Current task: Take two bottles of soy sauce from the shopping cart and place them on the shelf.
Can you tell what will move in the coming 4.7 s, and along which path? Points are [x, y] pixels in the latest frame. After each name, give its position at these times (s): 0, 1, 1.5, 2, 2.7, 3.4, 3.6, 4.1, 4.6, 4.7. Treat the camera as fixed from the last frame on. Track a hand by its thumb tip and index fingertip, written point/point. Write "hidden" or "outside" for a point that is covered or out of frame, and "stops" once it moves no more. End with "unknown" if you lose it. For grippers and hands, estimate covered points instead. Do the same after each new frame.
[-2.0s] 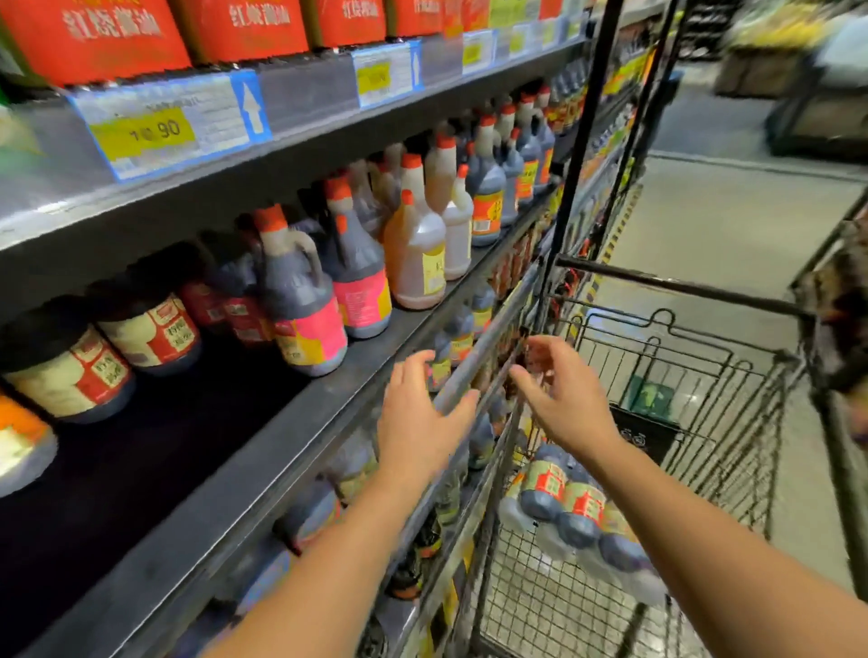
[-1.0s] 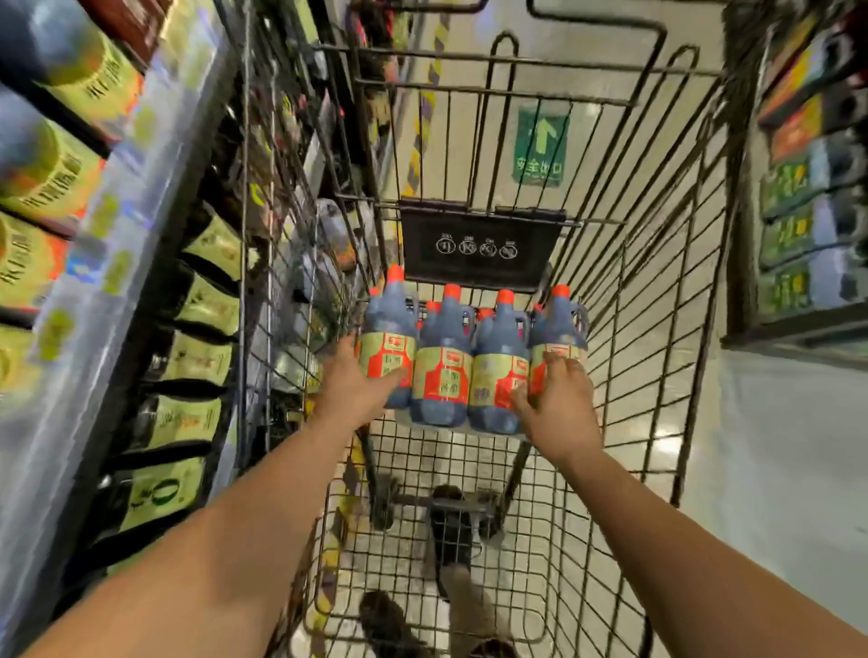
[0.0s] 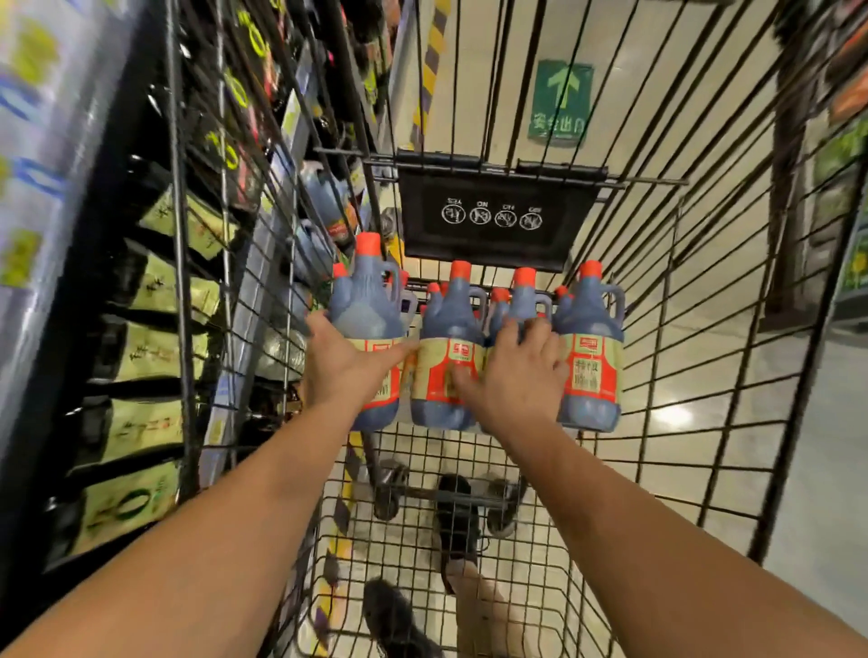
dark soy sauce jug with red cap: [369, 339] [333, 391] [234, 491] hidden hidden hidden hidden hidden hidden hidden
dark soy sauce jug with red cap: [449, 355] [419, 355] [433, 369] hidden hidden hidden hidden hidden hidden hidden
left hand: [422, 337]/[340, 316] [383, 406]/[303, 353] [317, 526]/[174, 459] unknown
right hand: [454, 360]/[512, 317] [388, 376]/[440, 313] [375, 432]/[469, 333] unknown

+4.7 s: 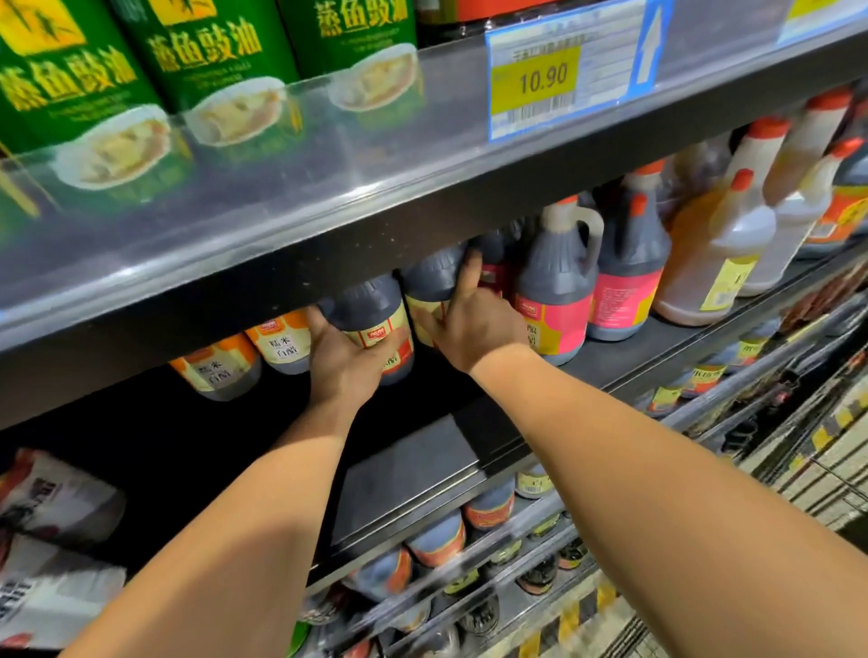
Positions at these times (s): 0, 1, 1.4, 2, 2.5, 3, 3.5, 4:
dark soy sauce jug with red cap: outside outside outside outside outside outside outside [839, 597]
left hand: [403, 333]/[329, 298] [519, 379]/[471, 355] [815, 535]/[779, 498] outside outside outside outside/[818, 609] outside/[859, 559]
right hand: [420, 300]/[484, 242] [548, 372]/[587, 328] outside outside outside outside outside outside

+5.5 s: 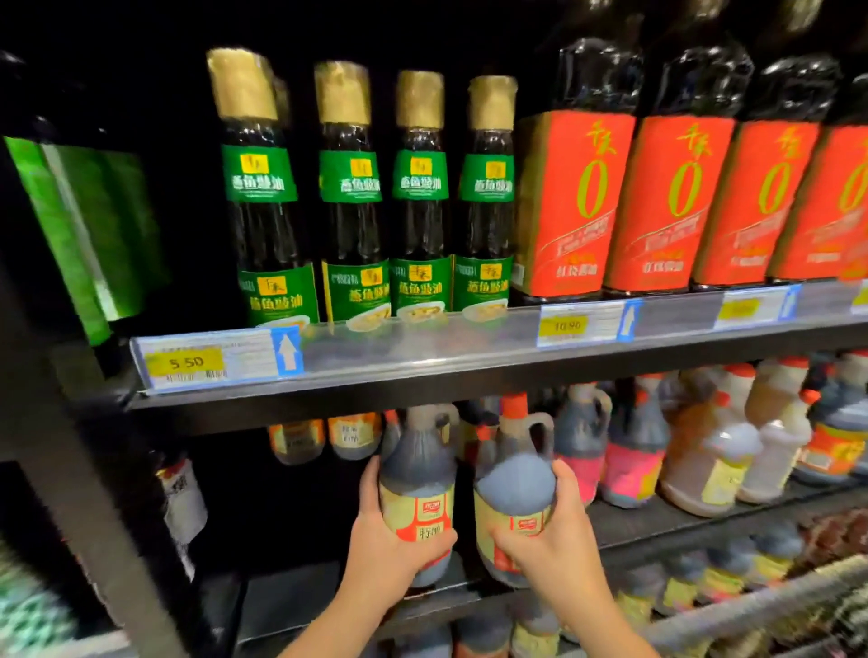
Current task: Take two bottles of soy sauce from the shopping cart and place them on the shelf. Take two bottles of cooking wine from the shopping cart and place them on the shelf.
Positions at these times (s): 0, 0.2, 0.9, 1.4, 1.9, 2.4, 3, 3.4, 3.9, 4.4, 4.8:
dark soy sauce jug with red cap: [416, 498] [414, 492] [434, 468] [445, 461] stops
dark soy sauce jug with red cap: [515, 495] [512, 479] [511, 462] stops
left hand: [457, 539]/[382, 449] [454, 530]/[382, 448] [458, 504]/[405, 440] [445, 529]/[399, 466] [452, 641]/[454, 593] outside outside outside outside outside outside
right hand: [491, 530]/[532, 458] [490, 515]/[536, 481] [516, 494]/[547, 497] [520, 511]/[539, 473] [572, 564]/[593, 512] outside outside outside outside outside outside

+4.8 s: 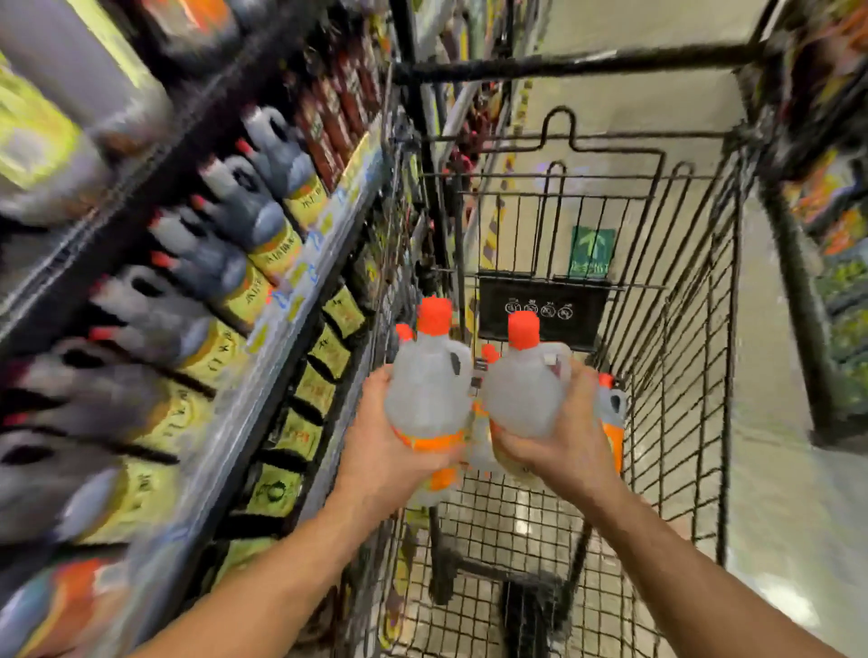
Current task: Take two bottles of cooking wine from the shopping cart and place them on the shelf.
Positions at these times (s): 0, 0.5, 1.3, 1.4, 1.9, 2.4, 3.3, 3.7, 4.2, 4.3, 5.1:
clear jug with orange label: [430, 404] outside hidden hidden hidden hidden hidden hidden hidden hidden hidden
clear jug with orange label: [523, 397] [302, 577] hidden hidden hidden hidden hidden hidden hidden hidden hidden
left hand: [463, 453]/[417, 384] outside unknown
right hand: [492, 431]/[552, 367] outside/[367, 480] unknown

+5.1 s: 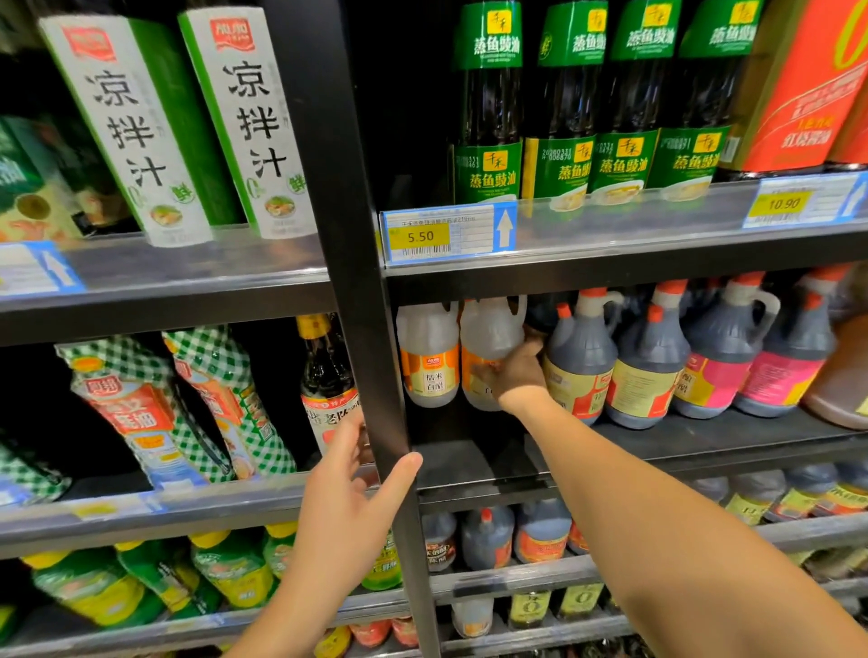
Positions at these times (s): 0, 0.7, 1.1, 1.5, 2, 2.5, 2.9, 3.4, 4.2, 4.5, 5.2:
clear jug with orange label: hidden hidden hidden outside outside outside outside outside outside [839, 569] [525, 421]
clear jug with orange label: hidden hidden hidden outside outside outside outside outside outside outside [777, 499]
left hand: [419, 457]/[400, 404] [415, 518]/[381, 464] [603, 573]/[590, 521] outside/[845, 653] outside outside outside outside outside outside/[842, 514] [579, 473]/[495, 391]
right hand: [475, 361]/[521, 343] [486, 382]/[510, 379] [637, 467]/[654, 444] outside outside outside outside outside outside outside [700, 526]/[814, 457]

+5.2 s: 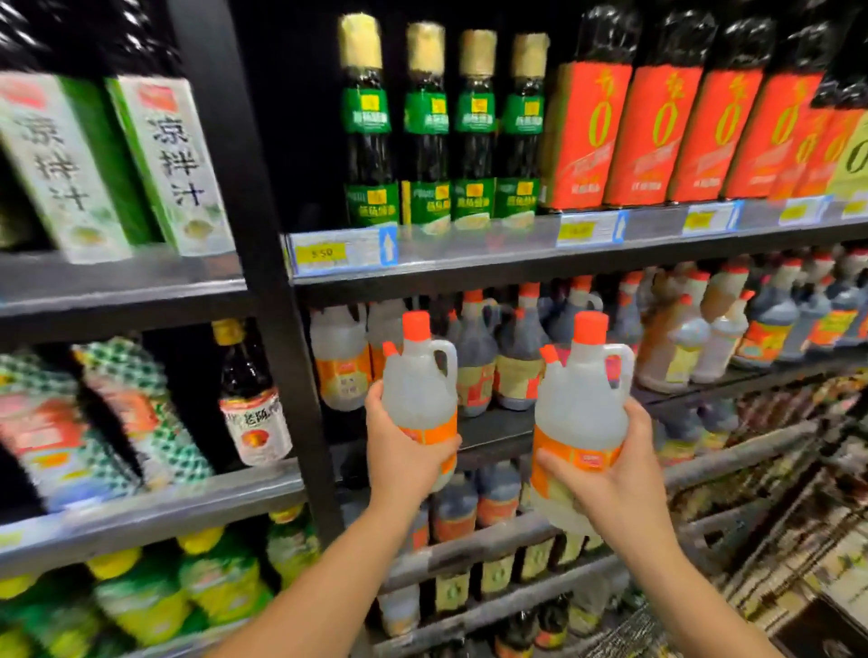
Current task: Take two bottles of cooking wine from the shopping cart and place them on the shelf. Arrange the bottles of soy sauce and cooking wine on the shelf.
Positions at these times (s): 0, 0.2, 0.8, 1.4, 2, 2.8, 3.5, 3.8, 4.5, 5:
clear jug with orange label: [420, 403] [389, 394] [345, 373] [347, 377] [347, 377] [347, 377] [347, 377] hidden hidden hidden
clear jug with orange label: [579, 425] [549, 415] [517, 391] [494, 391] [420, 384] [410, 365] [409, 364] hidden hidden hidden
left hand: [463, 438]/[394, 380] [431, 426]/[357, 386] [387, 397]/[311, 381] [414, 429]/[333, 398] [325, 461]/[282, 431] [329, 465]/[283, 429] [532, 552]/[510, 514] [628, 627]/[607, 579] outside/[597, 632] outside/[658, 644]
right hand: [540, 456]/[599, 395] [515, 448]/[565, 385] [487, 428]/[530, 369] [461, 427]/[501, 361] [392, 412]/[441, 357] [390, 395]/[438, 380] [567, 535]/[626, 514] outside outside outside

